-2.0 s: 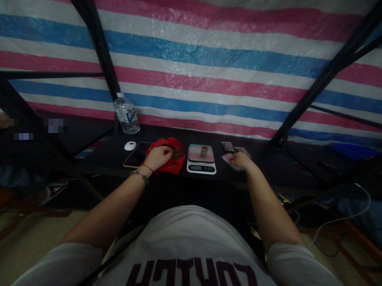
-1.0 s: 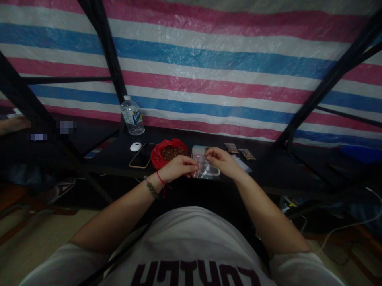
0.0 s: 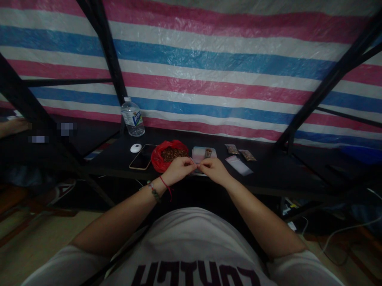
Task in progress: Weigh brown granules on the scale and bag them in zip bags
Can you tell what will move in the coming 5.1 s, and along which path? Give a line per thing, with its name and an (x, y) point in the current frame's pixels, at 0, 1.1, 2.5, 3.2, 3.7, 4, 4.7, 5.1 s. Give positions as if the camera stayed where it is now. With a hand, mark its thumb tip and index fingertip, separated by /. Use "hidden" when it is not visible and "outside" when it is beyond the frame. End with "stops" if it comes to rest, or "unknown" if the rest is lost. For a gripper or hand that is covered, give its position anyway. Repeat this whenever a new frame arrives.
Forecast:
clear zip bag: (198, 167) (198, 168) hidden (234, 142) (228, 144) (205, 157) (187, 152) (186, 160)
left hand: (198, 166)/(195, 171) (198, 168)/(196, 171) (209, 151)/(211, 152) (195, 146)/(197, 146) (177, 151)/(178, 152) (206, 167)/(212, 144) (196, 158)/(193, 151) (194, 165)/(189, 159)

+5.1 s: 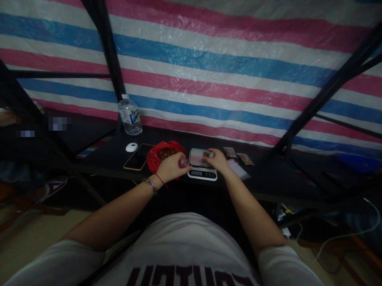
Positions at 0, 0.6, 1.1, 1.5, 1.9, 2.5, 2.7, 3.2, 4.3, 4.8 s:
clear zip bag: (183, 162) (187, 164) (190, 164) (175, 155) (164, 149) (148, 141) (151, 143) (153, 147) (154, 146) (158, 148)
small clear measuring cup: (208, 155) (201, 158) (197, 160) (203, 157) (205, 156) hidden hidden hidden hidden (203, 158)
left hand: (191, 167)/(186, 161) (196, 171)/(191, 163) (198, 173)/(194, 163) (185, 156)/(181, 150) unknown
right hand: (204, 157)/(207, 151) (197, 165)/(198, 152) (196, 167)/(194, 146) (201, 162)/(199, 149) (204, 158)/(206, 150) (170, 167)/(160, 163) (169, 164)/(162, 161) (172, 158)/(168, 158) (175, 158)/(169, 158) (199, 145)/(196, 143)

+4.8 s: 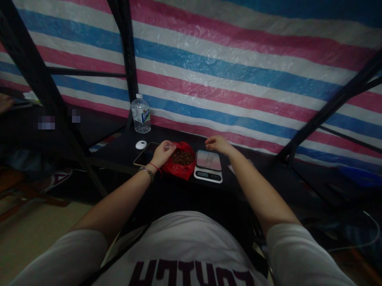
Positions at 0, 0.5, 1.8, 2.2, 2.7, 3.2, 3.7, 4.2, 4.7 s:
clear zip bag: (168, 147) (192, 148) (206, 149) (205, 148) (186, 145) (181, 151) (178, 150) (176, 151) (172, 153)
left hand: (176, 147)/(173, 146) (199, 154)/(195, 147) (211, 158)/(208, 151) (210, 156)/(207, 148) (197, 152)/(190, 145) (190, 156)/(184, 150) (188, 156)/(181, 151) (185, 156)/(180, 153) (177, 158)/(175, 152)
right hand: (206, 147)/(204, 145) (210, 151)/(206, 150) (210, 154)/(208, 152) (211, 151)/(208, 150) (202, 159)/(202, 155) (204, 157)/(202, 157) (207, 147)/(205, 147) (210, 152)/(207, 152) (200, 147)/(196, 147)

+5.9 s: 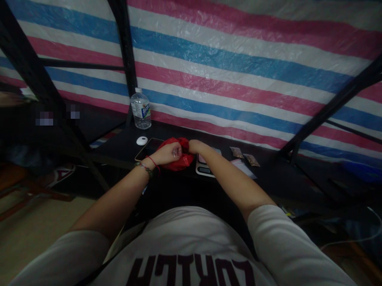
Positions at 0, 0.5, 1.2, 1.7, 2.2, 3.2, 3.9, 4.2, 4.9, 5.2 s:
clear zip bag: (176, 152) (175, 153) (171, 152) (168, 146) (171, 144) (172, 145) (167, 142) stops
red plastic bag of brown granules: (179, 155) (177, 146) (179, 152) stops
left hand: (179, 157)/(180, 155) (180, 160)/(180, 156) (176, 159)/(174, 155) (177, 150)/(172, 148) (181, 147)/(176, 143) (181, 148)/(176, 145) (177, 144)/(172, 141) stops
right hand: (189, 152)/(190, 150) (188, 139)/(181, 139) (178, 158)/(173, 155) (177, 154)/(177, 155) (183, 149)/(180, 149) (214, 148)/(211, 147) (197, 145)/(194, 145) (178, 159)/(172, 156) (185, 152)/(181, 152) (184, 156)/(175, 153)

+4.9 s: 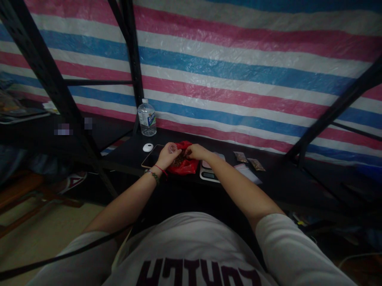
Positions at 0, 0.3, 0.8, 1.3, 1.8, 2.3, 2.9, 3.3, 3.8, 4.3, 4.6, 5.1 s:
right hand: (188, 158)/(185, 157) (188, 161)/(180, 158) (189, 162)/(181, 162) (187, 158)/(183, 160) (189, 161)/(183, 161) (190, 162)/(186, 162) (190, 161)/(188, 162) (193, 154)/(190, 154) (216, 154)/(213, 153) stops

